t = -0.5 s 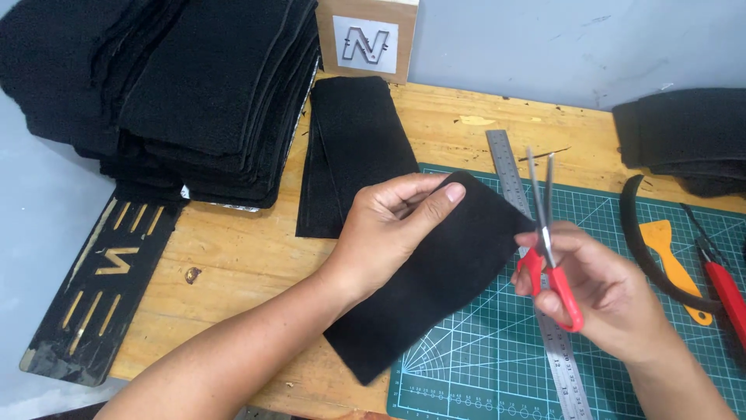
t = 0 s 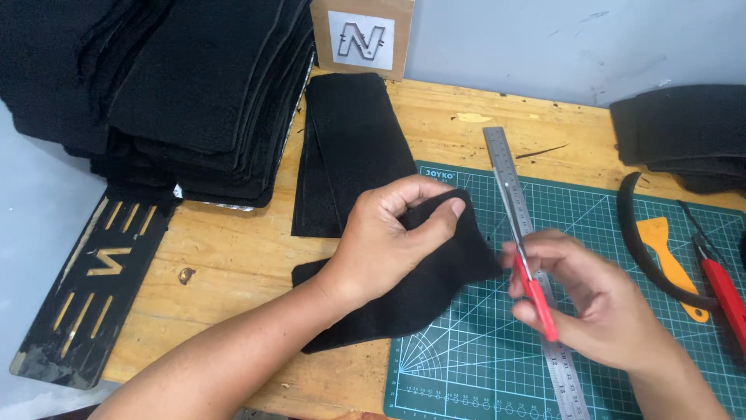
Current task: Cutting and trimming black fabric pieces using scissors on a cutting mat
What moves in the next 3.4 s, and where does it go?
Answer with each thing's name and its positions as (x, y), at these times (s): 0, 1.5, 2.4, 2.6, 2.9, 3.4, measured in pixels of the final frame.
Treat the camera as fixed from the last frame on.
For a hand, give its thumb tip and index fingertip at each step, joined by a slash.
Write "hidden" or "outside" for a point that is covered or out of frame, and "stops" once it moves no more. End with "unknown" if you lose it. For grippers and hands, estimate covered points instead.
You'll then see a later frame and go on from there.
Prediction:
black fabric piece: (408, 278) (421, 292) (427, 280) (422, 271) (454, 274) (446, 261)
red-handled scissors: (525, 262) (503, 251) (586, 225) (556, 249) (557, 222) (578, 194)
left hand: (458, 205)/(459, 211) (479, 237)/(491, 234) (453, 193)/(461, 179) (440, 181)/(444, 161) (457, 207)/(467, 184) (437, 185)/(418, 192)
right hand: (517, 314)/(513, 256) (519, 294)/(513, 246) (570, 262)/(567, 229) (546, 311)/(543, 247) (539, 266)/(531, 211) (558, 230)/(572, 201)

